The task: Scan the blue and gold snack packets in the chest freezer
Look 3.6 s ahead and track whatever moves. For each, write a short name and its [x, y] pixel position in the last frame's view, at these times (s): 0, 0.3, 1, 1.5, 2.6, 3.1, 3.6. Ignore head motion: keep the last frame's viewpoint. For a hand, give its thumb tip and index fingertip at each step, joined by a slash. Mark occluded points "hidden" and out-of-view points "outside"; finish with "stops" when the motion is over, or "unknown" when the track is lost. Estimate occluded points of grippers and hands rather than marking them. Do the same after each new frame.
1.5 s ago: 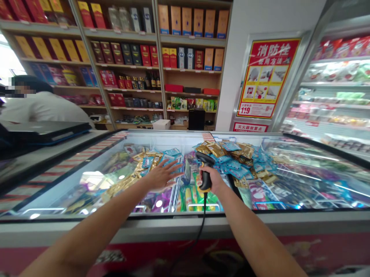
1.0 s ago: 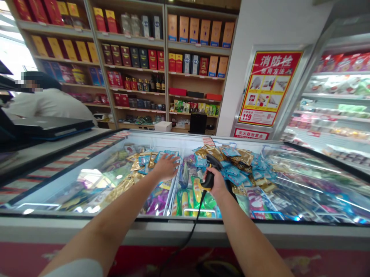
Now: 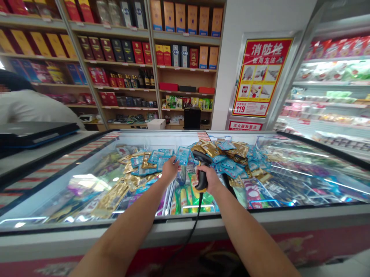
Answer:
blue snack packet: [184, 155] [184, 156] [169, 154] [164, 162] [164, 162] hidden hidden
blue snack packet: hidden hidden hidden hidden [193, 157] [184, 153] [187, 159]
left hand: [178, 161]/[180, 159] [178, 162]/[180, 160] [165, 157]/[164, 151] [146, 158]/[146, 156] [190, 161]/[189, 159] [176, 157]/[176, 156] [178, 164]/[178, 160]

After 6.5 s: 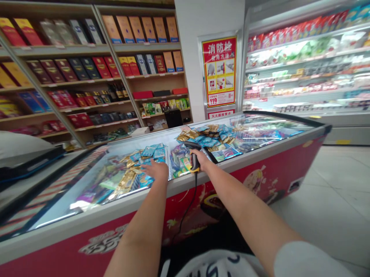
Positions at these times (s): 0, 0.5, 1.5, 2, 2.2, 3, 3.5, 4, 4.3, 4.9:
black and yellow barcode scanner: [194, 155] [215, 148] [214, 148] [187, 145] [182, 144] [184, 148] stops
gold snack packet: hidden hidden [196, 147] [176, 145] [169, 143] [167, 142] [165, 141] [161, 140] [160, 140] [149, 144]
left hand: [160, 163]/[152, 160] [180, 158]/[177, 152] [193, 148]/[194, 151] [173, 147]/[174, 148] [167, 146]/[169, 146] [164, 147]/[163, 143] [161, 147]/[161, 144] [157, 146]/[157, 142] [156, 146]/[157, 142] [143, 153]/[144, 148]
right hand: [191, 149]/[192, 154] [214, 143]/[214, 147] [211, 143]/[211, 146] [185, 141]/[184, 144] [180, 141]/[179, 144] [181, 144]/[182, 147] stops

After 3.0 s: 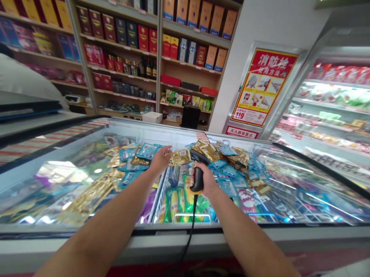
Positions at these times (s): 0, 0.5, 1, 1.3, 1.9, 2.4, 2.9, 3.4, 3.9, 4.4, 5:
gold snack packet: [180, 158] [178, 156] [172, 153] [171, 154] [153, 152] [142, 160] [142, 160] hidden hidden hidden hidden
blue snack packet: hidden hidden hidden hidden hidden hidden hidden [189, 166] [187, 165] [189, 165] [181, 157]
left hand: [171, 154]/[171, 147] [167, 153]/[169, 148] [162, 150]/[165, 145] [161, 150]/[165, 145] [142, 152]/[146, 146] [172, 163]/[174, 159] [189, 171]/[192, 162] [184, 167]/[186, 164] [167, 159]/[165, 151] [184, 163]/[178, 155] [178, 161]/[176, 144]
right hand: [196, 163]/[195, 168] [196, 164]/[194, 169] [196, 165]/[194, 170] [194, 165]/[194, 173] [196, 165]/[194, 171] [199, 165]/[198, 169] [203, 162]/[202, 168] [203, 162]/[203, 167] [204, 163]/[203, 167] [203, 163]/[202, 168] [195, 166]/[193, 171]

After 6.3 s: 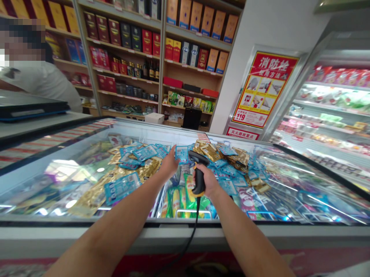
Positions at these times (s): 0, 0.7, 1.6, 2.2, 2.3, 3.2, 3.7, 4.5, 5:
black and yellow barcode scanner: [198, 173] [205, 169] [208, 167] [202, 170] [202, 171] [203, 171] [203, 170] [208, 167] [209, 167]
blue snack packet: hidden hidden [200, 163] [181, 153] [181, 153] hidden hidden hidden hidden
left hand: [179, 160]/[176, 146] [168, 156]/[169, 150] [196, 165]/[200, 163] [175, 157]/[176, 153] [175, 157]/[176, 153] unknown
right hand: [196, 165]/[194, 169] [205, 161]/[204, 166] [210, 160]/[209, 165] [201, 163]/[199, 169] [201, 163]/[200, 169] [202, 164]/[201, 169] [203, 163]/[202, 168] [210, 161]/[209, 165] [211, 160]/[210, 164]

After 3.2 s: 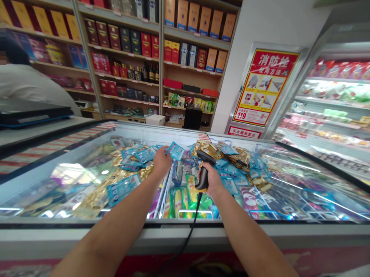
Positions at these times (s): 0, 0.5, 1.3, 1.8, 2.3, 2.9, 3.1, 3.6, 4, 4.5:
black and yellow barcode scanner: [203, 171] [204, 170] [209, 167] [210, 166] [201, 172] [202, 171] [202, 171] [203, 171] [203, 171] [206, 169]
blue snack packet: hidden hidden hidden [202, 160] [182, 156] [182, 154] [182, 154] [181, 154] [169, 152] hidden
right hand: [202, 164]/[202, 169] [204, 163]/[202, 167] [210, 161]/[210, 164] [211, 160]/[210, 164] [199, 165]/[197, 169] [200, 165]/[199, 170] [201, 164]/[199, 169] [201, 165]/[200, 169] [201, 164]/[200, 169] [207, 162]/[206, 166]

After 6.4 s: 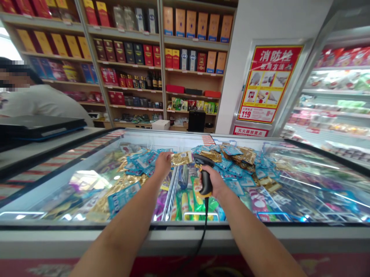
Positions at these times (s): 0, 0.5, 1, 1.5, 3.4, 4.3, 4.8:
gold snack packet: [180, 158] [181, 158] [179, 160] [172, 158] hidden hidden hidden
left hand: [168, 156]/[173, 154] [169, 156]/[173, 154] [170, 161]/[174, 157] [175, 161]/[177, 159] [175, 153]/[173, 152] [180, 168]/[180, 159] [177, 163]/[179, 156]

